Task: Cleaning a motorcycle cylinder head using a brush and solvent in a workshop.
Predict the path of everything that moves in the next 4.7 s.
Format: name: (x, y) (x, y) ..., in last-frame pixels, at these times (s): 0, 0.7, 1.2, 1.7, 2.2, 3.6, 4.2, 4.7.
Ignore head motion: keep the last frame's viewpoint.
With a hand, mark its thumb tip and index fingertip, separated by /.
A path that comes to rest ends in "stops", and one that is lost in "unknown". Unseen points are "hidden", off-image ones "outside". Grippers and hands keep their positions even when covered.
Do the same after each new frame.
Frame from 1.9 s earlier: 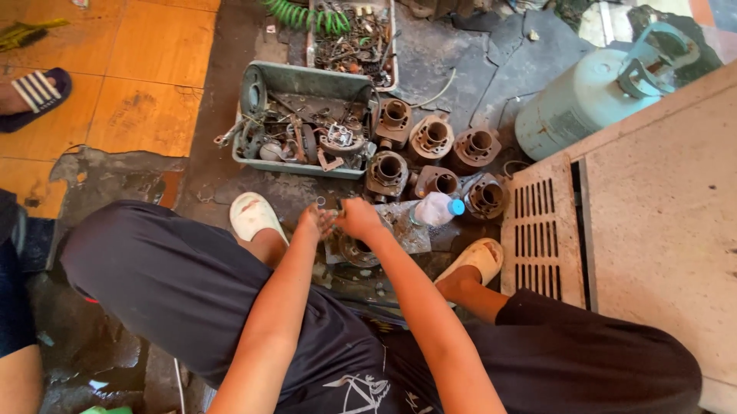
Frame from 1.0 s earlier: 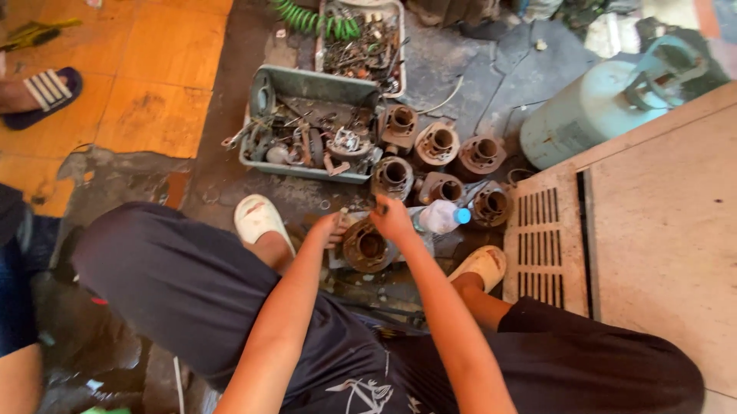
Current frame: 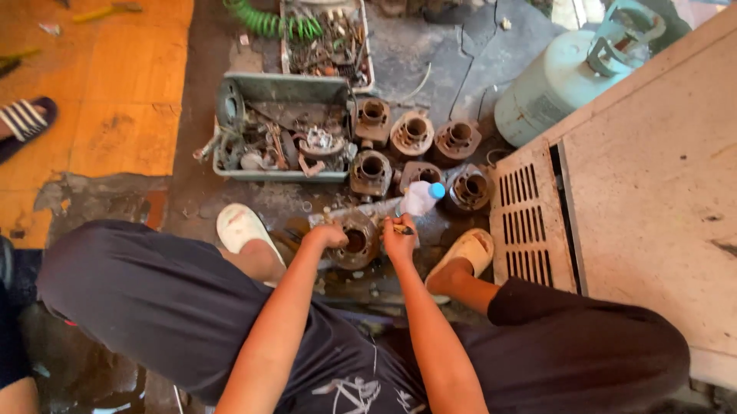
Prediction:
wooden-handled brush with black tip: (398, 229) (393, 221) (364, 239) (365, 240) (363, 239) (354, 254) (355, 247) (381, 235)
left hand: (348, 241)/(335, 218) (352, 246)/(335, 224) (337, 227)/(338, 217) stops
right hand: (390, 217)/(392, 222) (385, 218)/(386, 222) (355, 235)/(362, 241) (359, 241)/(358, 242) (359, 240)/(357, 240) (359, 254)/(353, 241) (356, 250)/(359, 242) (375, 232)/(379, 229)

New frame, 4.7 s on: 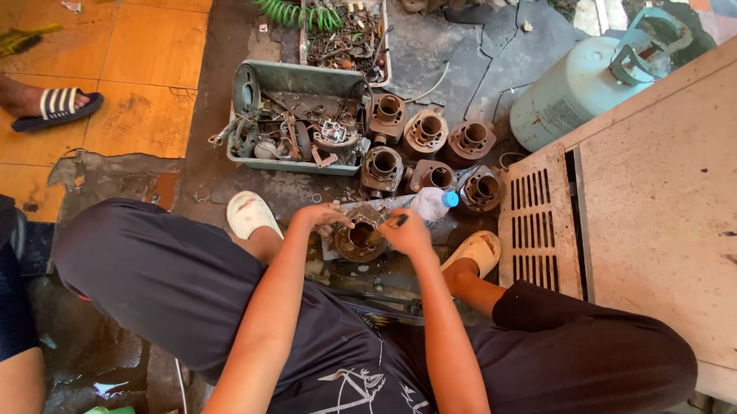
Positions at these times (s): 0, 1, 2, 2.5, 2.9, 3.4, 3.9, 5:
finned metal cylinder head: (360, 236) (358, 230) (376, 221) (348, 222) (343, 223) stops
wooden-handled brush with black tip: (389, 228) (390, 212) (400, 208) (362, 213) (398, 209) (378, 206) (381, 211) (378, 205)
left hand: (348, 218)/(345, 206) (381, 247)/(369, 246) (362, 213)/(354, 240) (339, 205)/(332, 215) (333, 202)/(326, 203) (340, 202)/(326, 197) stops
right hand: (383, 224)/(386, 221) (382, 209)/(386, 215) (394, 207)/(395, 213) (356, 211)/(362, 219) (396, 188)/(389, 202) (365, 201)/(368, 197) (363, 209)/(365, 206) (368, 200)/(364, 203)

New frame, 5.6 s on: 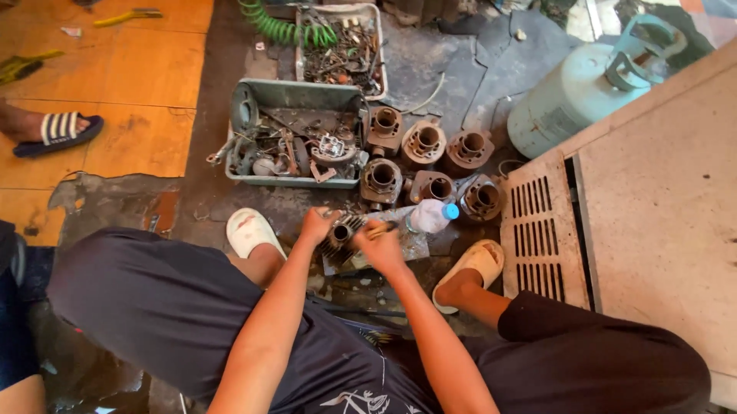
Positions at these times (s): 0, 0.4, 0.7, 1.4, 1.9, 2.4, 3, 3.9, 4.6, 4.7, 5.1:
wooden-handled brush with black tip: (378, 231) (351, 266) (385, 236) (329, 292) (384, 223) (390, 223) (391, 226) (383, 225) (394, 225) (394, 227) (381, 244)
right hand: (364, 229)/(367, 234) (339, 262)/(344, 267) (375, 231)/(376, 237) (325, 281)/(329, 276) (368, 221)/(368, 225) (374, 220)/(375, 217) (377, 226)/(378, 224) (371, 223)/(372, 229) (375, 222)/(381, 232) (378, 222)/(383, 232) (361, 234)/(363, 239)

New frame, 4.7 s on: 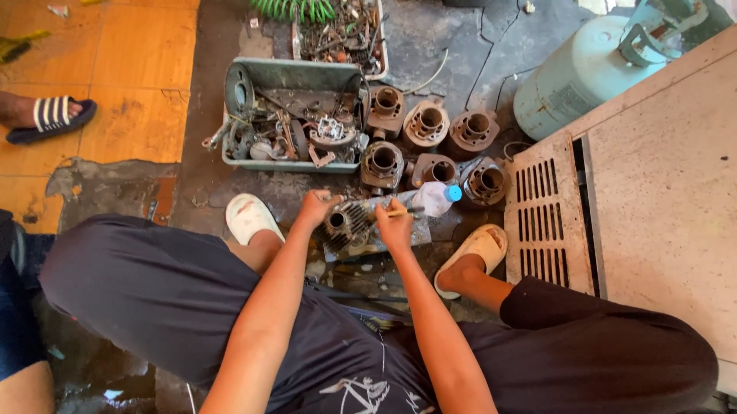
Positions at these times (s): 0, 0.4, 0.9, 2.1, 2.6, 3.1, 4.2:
wooden-handled brush with black tip: (393, 213) (380, 230) (380, 226) (398, 214) (391, 219) (388, 222) (385, 225)
left hand: (339, 199)/(331, 198) (338, 197)/(328, 195) (341, 196)/(328, 195) (352, 194)/(331, 199) (354, 209)/(342, 198) (340, 195)/(325, 198) (329, 200)/(318, 208)
right hand: (377, 208)/(381, 218) (359, 220)/(361, 226) (361, 218)/(370, 218) (380, 211)/(384, 219) (377, 223)/(381, 227) (374, 224)/(375, 228) (368, 223)/(370, 232)

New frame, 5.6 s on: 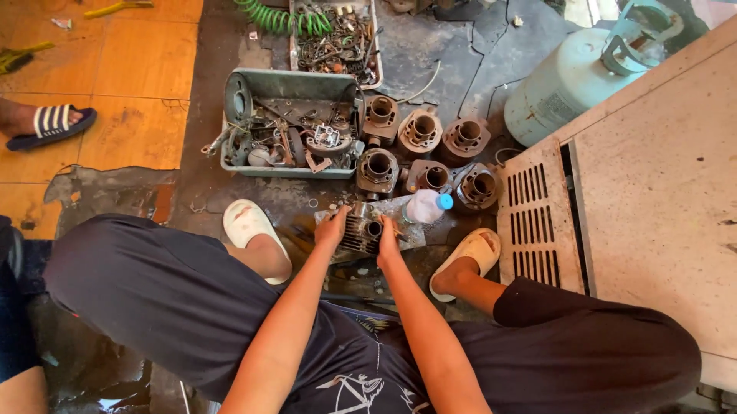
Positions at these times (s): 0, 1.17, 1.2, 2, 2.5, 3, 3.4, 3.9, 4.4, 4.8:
finned metal cylinder head: (362, 230) (341, 223) (339, 223) (347, 223) (349, 223) (345, 225) (350, 221) (349, 222) (345, 219) (348, 215)
wooden-handled brush with black tip: (395, 231) (388, 217) (385, 220) (387, 224) (392, 222) (381, 222) (396, 221) (394, 223) (379, 226) (365, 227)
left hand: (350, 205)/(331, 214) (340, 193)/(323, 193) (339, 192)/(322, 193) (331, 195)/(321, 206) (327, 199)/(322, 212) (330, 204)/(324, 216) (330, 202)/(325, 215) (327, 200)/(320, 215) (334, 197)/(322, 207) (336, 195)/(329, 208)
right hand: (383, 212)/(381, 218) (369, 208)/(363, 218) (367, 213)/(365, 223) (373, 216)/(383, 211) (374, 217)/(377, 221) (364, 215)/(373, 217) (380, 214)/(386, 218) (377, 219)/(380, 230) (361, 222)/(368, 235) (352, 226)/(358, 233)

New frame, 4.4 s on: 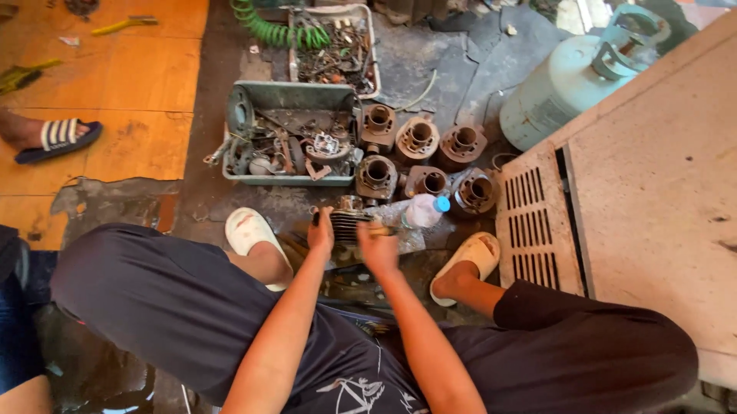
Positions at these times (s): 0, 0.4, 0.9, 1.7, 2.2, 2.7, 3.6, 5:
finned metal cylinder head: (346, 225) (349, 222) (346, 225) (329, 230) (336, 228) stops
wooden-handled brush with black tip: (379, 231) (365, 233) (384, 229) (383, 226) (385, 223) (379, 216) (374, 217) (378, 225)
left hand: (334, 204)/(322, 215) (336, 202)/(329, 216) (330, 200)/(322, 214) (305, 203)/(299, 219) (308, 203)/(298, 223) stops
right hand: (361, 228)/(368, 240) (352, 232)/(359, 239) (367, 224)/(370, 230) (364, 222)/(367, 229) (367, 219)/(368, 235) (358, 215)/(364, 225) (354, 214)/(356, 226) (359, 216)/(360, 228)

